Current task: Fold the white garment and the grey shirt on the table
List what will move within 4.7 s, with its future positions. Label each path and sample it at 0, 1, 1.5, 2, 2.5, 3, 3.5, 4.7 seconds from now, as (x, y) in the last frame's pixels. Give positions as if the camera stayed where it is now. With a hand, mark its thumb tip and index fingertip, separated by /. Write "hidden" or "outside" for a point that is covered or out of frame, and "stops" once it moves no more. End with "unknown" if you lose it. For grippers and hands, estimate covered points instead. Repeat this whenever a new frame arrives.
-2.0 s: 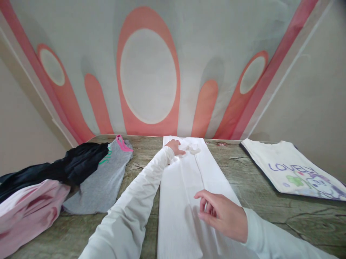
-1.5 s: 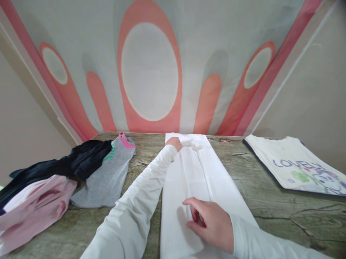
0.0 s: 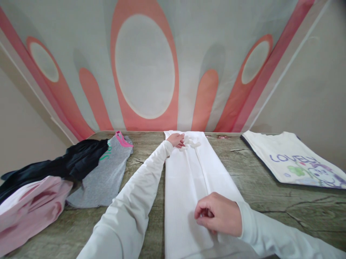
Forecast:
left hand: (185, 135)/(184, 139) (166, 140)/(167, 136) (168, 148)/(164, 151) (169, 148)/(166, 147) (163, 147)/(162, 147) (171, 147)/(172, 142) (174, 156)/(176, 147) (176, 211)/(183, 189)
right hand: (201, 222)/(197, 224) (201, 239)/(198, 231) (198, 209)/(196, 211) (192, 220)/(189, 218) (190, 220)/(190, 225) (189, 221)/(190, 227) (191, 220)/(182, 205) (208, 189)/(199, 173)

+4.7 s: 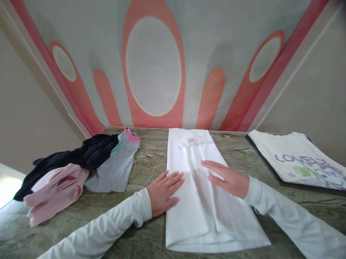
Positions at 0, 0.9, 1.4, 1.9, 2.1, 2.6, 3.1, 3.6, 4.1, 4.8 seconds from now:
white garment: (198, 176) (198, 176) (198, 176) (201, 177) (201, 177) (202, 178) (203, 181) (203, 191) (201, 186) (201, 186)
left hand: (178, 200)/(186, 181) (189, 212)/(193, 187) (196, 244)/(194, 234) (193, 240)/(191, 241) (193, 238)/(191, 241) (193, 248)/(194, 248) outside outside (198, 210)/(200, 187) (187, 185)/(190, 164)
right hand: (209, 182)/(201, 167) (209, 179)/(204, 164) (227, 239)/(227, 236) (234, 243)/(233, 245) (236, 246)/(235, 246) (237, 241)/(236, 244) outside outside (217, 211)/(210, 186) (219, 220)/(208, 200)

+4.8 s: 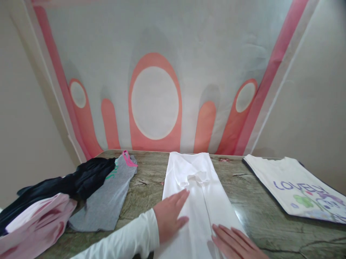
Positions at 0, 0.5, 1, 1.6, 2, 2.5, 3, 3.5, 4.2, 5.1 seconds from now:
white garment: (198, 217) (194, 204) (196, 202) (197, 203) (197, 202) (196, 203) (197, 207) (198, 207) (198, 208) (199, 211)
left hand: (187, 219)/(189, 193) (173, 158)/(175, 155) (174, 158)/(173, 152) (183, 165)/(181, 157) (193, 170)/(194, 162) (193, 178)/(192, 172) (185, 167)/(182, 169) (188, 171)/(188, 172) (188, 174)/(191, 173) (210, 198)/(209, 184)
right hand: outside/(212, 240) (199, 165)/(198, 160) (202, 163)/(201, 157) (200, 162)/(202, 155) (205, 157)/(205, 153) (199, 183)/(198, 176) (201, 183)/(198, 177) (204, 183)/(202, 179) (207, 182)/(205, 182) (214, 184)/(210, 190)

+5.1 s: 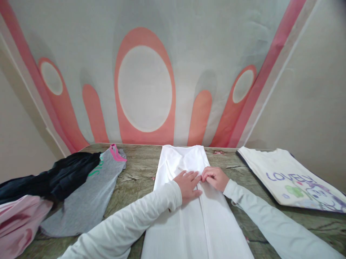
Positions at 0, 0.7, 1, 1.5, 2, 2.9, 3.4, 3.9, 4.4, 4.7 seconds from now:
left hand: (203, 193)/(203, 178) (190, 171)/(190, 171) (169, 158)/(168, 158) (176, 151)/(178, 154) (179, 167)/(180, 167) (177, 188)/(185, 183) (183, 193)/(184, 177) (172, 179)/(174, 169) (173, 179)/(176, 169) (165, 172)/(167, 165)
right hand: (207, 178)/(204, 184) (201, 176)/(194, 173) (201, 176)/(194, 173) (201, 176)/(195, 173) (201, 176)/(194, 173) (201, 176)/(195, 173) (197, 184)/(190, 172) (209, 167)/(205, 159) (211, 167)/(208, 159) (209, 169)/(204, 161)

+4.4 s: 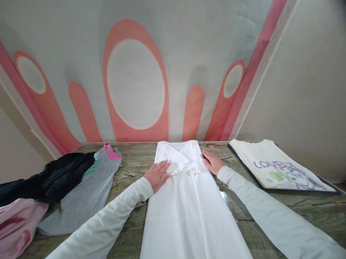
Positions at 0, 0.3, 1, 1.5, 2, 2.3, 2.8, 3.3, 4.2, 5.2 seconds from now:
white garment: (187, 200) (187, 200) (187, 200) (187, 200) (187, 200) (187, 200) (187, 200) (187, 200) (187, 200) (184, 176)
left hand: (169, 174)/(171, 164) (160, 167)/(162, 161) (159, 157)/(161, 152) (165, 159)/(166, 153) (168, 162)/(168, 154) (180, 172)/(182, 163) (182, 176)/(185, 165) (183, 169)/(183, 158) outside (159, 162)/(165, 163)
right hand: (204, 160)/(201, 153) (202, 162)/(198, 155) (200, 164)/(196, 157) (200, 164)/(197, 157) (200, 163)/(196, 154) (195, 172)/(188, 162) (195, 172)/(189, 161) (196, 175)/(190, 165) outside/(227, 258) (212, 163)/(207, 165)

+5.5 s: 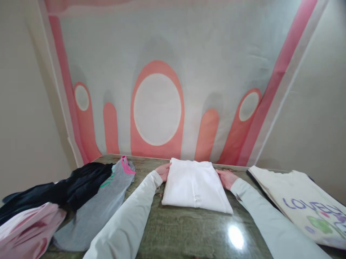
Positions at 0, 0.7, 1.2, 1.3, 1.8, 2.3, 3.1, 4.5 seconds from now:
left hand: (175, 162)/(180, 166) (177, 174)/(178, 169) (173, 190)/(169, 176) (172, 190)/(172, 180) (172, 193)/(174, 191) (172, 195)/(173, 193) (167, 197)/(169, 193) (192, 221)/(197, 210)
right hand: (213, 169)/(207, 172) (212, 176)/(210, 173) (213, 178)/(214, 171) (213, 180)/(214, 172) (223, 193)/(224, 183) (226, 212)/(221, 193) (228, 211)/(221, 198) (225, 200)/(220, 195)

